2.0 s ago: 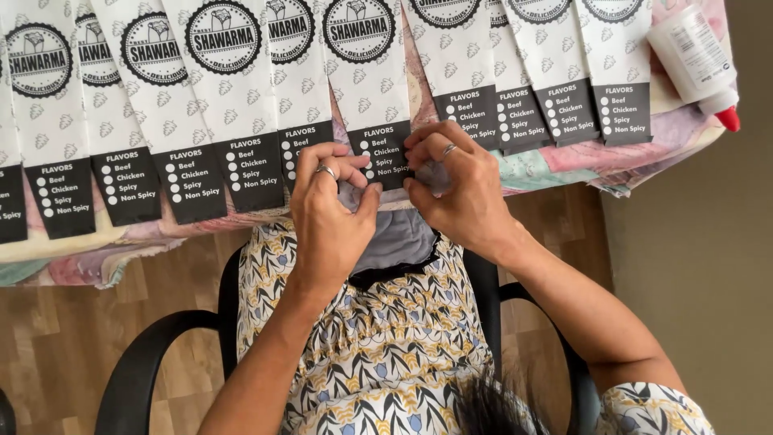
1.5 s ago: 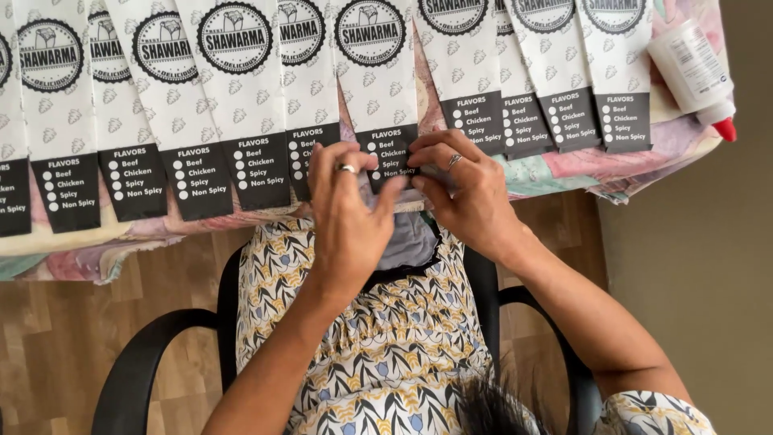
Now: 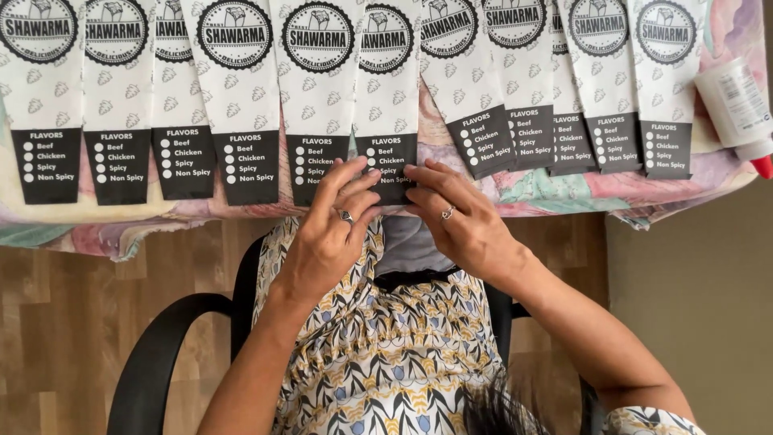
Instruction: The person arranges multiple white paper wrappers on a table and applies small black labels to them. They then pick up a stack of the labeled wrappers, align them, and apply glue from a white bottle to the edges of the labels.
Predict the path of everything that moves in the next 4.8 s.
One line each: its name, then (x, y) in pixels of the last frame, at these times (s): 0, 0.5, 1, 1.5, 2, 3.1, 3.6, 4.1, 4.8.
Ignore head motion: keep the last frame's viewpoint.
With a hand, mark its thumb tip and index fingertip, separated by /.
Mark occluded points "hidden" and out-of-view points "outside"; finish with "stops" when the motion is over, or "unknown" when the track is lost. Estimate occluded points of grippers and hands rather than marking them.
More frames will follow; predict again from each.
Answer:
white shawarma paper wrapper: (386, 97) (387, 98) (390, 101) (376, 101) (362, 101) stops
white shawarma paper wrapper: (316, 97) (316, 97) (316, 97) (316, 97) (331, 97) (334, 100) (323, 98) (380, 87) (375, 91)
white shawarma paper wrapper: (242, 97) (242, 97) (242, 97) (242, 97) (242, 97) (242, 97) (242, 97) (284, 96) (315, 103)
left hand: (381, 211)/(378, 199) (376, 192)/(368, 197) (370, 190)/(369, 177) (361, 202)/(377, 199) (334, 210)/(328, 192) (333, 195)/(329, 182) (329, 183)/(326, 167) (337, 210)/(323, 182) (319, 209)/(318, 204)
right hand: (409, 202)/(407, 195) (409, 190)/(421, 196) (410, 188)/(406, 178) (416, 190)/(408, 177) (360, 205)/(353, 199) (364, 191)/(368, 180) (367, 186)/(364, 177) (422, 176)/(407, 164) (347, 205)/(351, 206)

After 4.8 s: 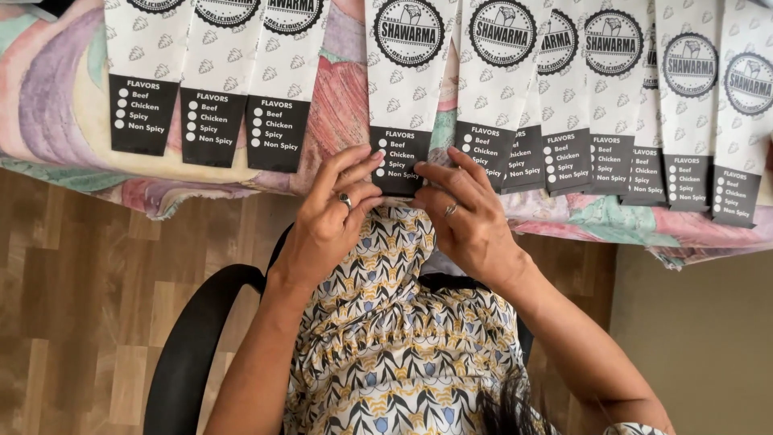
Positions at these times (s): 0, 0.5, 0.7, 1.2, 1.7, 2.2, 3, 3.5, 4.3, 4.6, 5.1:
white shawarma paper wrapper: (405, 92) (402, 89) (398, 90) (400, 93) (440, 94) (484, 87) stops
white shawarma paper wrapper: (284, 66) (284, 66) (284, 66) (284, 66) (335, 76) (388, 85) (392, 92) (392, 92) (393, 90) (399, 91) (448, 89)
white shawarma paper wrapper: (220, 59) (220, 59) (220, 59) (220, 59) (220, 59) (220, 59) (220, 59) (220, 59) (220, 59) (267, 68) (383, 85)
left hand: (383, 196)/(383, 191) (381, 181)/(373, 166) (371, 182)/(376, 148) (372, 176)/(365, 142) (396, 174)/(383, 140) (364, 199)/(373, 166) (368, 183)/(363, 189) (370, 181)/(352, 169) (318, 161)/(331, 149) (330, 144)/(294, 116) (351, 196)/(357, 157)
right hand: (415, 196)/(418, 198) (410, 186)/(414, 174) (406, 182)/(408, 172) (415, 184)/(414, 170) (445, 189)/(435, 170) (400, 194)/(392, 182) (404, 189)/(403, 192) (392, 181)/(393, 170) (395, 181)/(389, 163) (405, 188)/(389, 166) (384, 196)/(374, 182)

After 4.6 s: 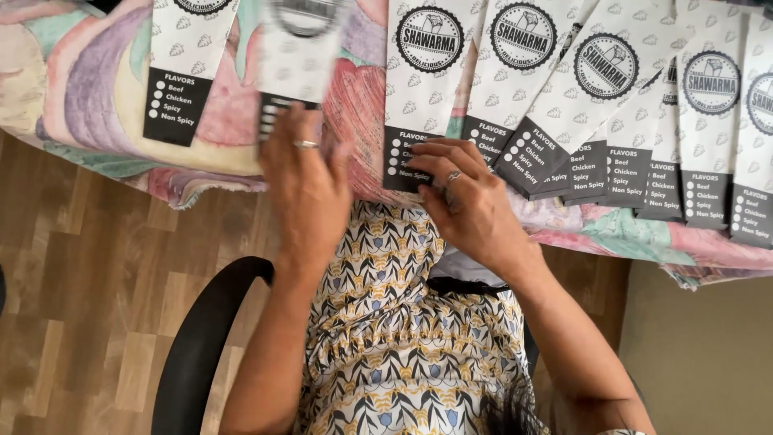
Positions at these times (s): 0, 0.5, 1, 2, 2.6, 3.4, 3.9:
white shawarma paper wrapper: (422, 94) (469, 95) stops
white shawarma paper wrapper: (298, 66) (408, 87) (399, 92) (397, 94) (411, 92) (456, 89) (456, 89)
white shawarma paper wrapper: (190, 45) (190, 45) (190, 45) (190, 45) (191, 41) (362, 81) (362, 89)
left hand: (352, 142)/(320, 113) (369, 193)/(379, 155) (373, 190)/(374, 186) (389, 170)/(369, 148) (249, 111)/(210, 69) (347, 189)/(347, 159) (342, 179)/(340, 185)
right hand: (422, 188)/(409, 165) (401, 194)/(392, 181) (400, 194)/(402, 192) (403, 184)/(400, 173) (406, 185)/(399, 166) (371, 190)/(369, 180) (375, 182)/(376, 186)

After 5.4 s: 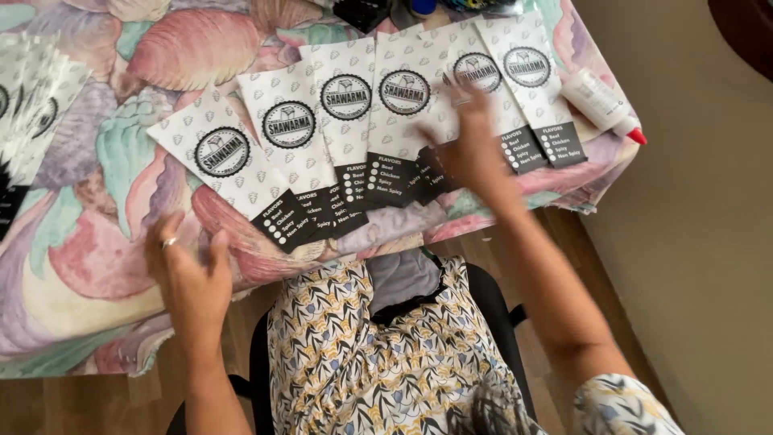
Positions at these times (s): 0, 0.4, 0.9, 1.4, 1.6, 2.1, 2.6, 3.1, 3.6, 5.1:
stack of shawarma paper wrappers: (380, 133) (364, 133) (362, 146) (378, 154) (382, 141) (377, 145) (365, 148) (337, 122) (322, 136) (337, 130)
left hand: (224, 234)/(182, 215) (320, 160)/(267, 134) (364, 133)/(309, 123) (358, 152)/(298, 138) (361, 163)/(302, 135) (356, 140)/(304, 117) (349, 143)/(295, 128) (331, 133)/(326, 131) (319, 147)/(299, 160) (314, 165)/(306, 165)
right hand: (414, 130)/(432, 85) (408, 140)/(433, 99) (373, 147)/(405, 93) (393, 157)/(411, 83) (413, 118)/(405, 40) (395, 107)/(414, 67) (366, 142)/(399, 108) (353, 142)/(359, 108) (413, 133)/(389, 79) (436, 137)/(440, 133)

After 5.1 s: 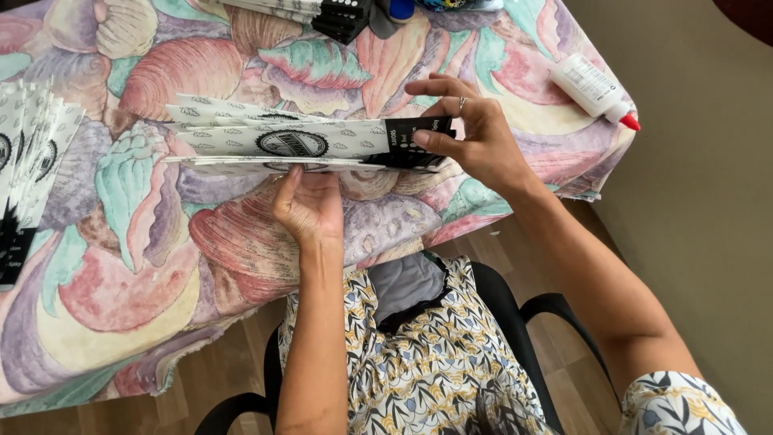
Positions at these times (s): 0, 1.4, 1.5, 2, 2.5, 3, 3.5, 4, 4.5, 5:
stack of shawarma paper wrappers: (316, 139) (314, 134) (314, 133) (307, 131) (320, 137) (316, 138) (338, 170) (358, 163) (370, 171) (375, 167)
left hand: (301, 175)/(293, 176) (296, 174)/(290, 150) (297, 175)/(291, 172) (295, 174)/(290, 174) (296, 176)/(292, 173) (292, 177)/(289, 178) (231, 206)/(193, 183) (311, 210)/(243, 145) (325, 200)/(263, 157) (331, 196)/(263, 151)
right hand: (413, 137)/(417, 132) (411, 145)/(409, 117) (397, 147)/(409, 126) (403, 155)/(410, 125) (416, 158)/(429, 153) (419, 194)/(463, 79) (414, 166)/(424, 139) (459, 151)/(467, 97) (482, 139)/(481, 135) (474, 141)/(482, 122)

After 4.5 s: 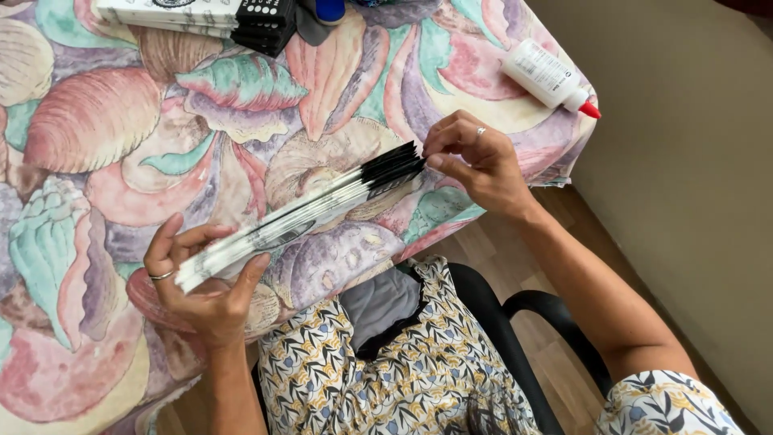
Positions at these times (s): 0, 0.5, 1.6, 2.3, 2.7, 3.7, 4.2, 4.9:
right hand: (429, 161)/(428, 156) (423, 160)/(429, 139) (424, 162)/(423, 151) (421, 161)/(420, 152) (418, 166)/(420, 155) (426, 175)/(421, 152) (434, 159)/(425, 151) (434, 156)/(430, 151)

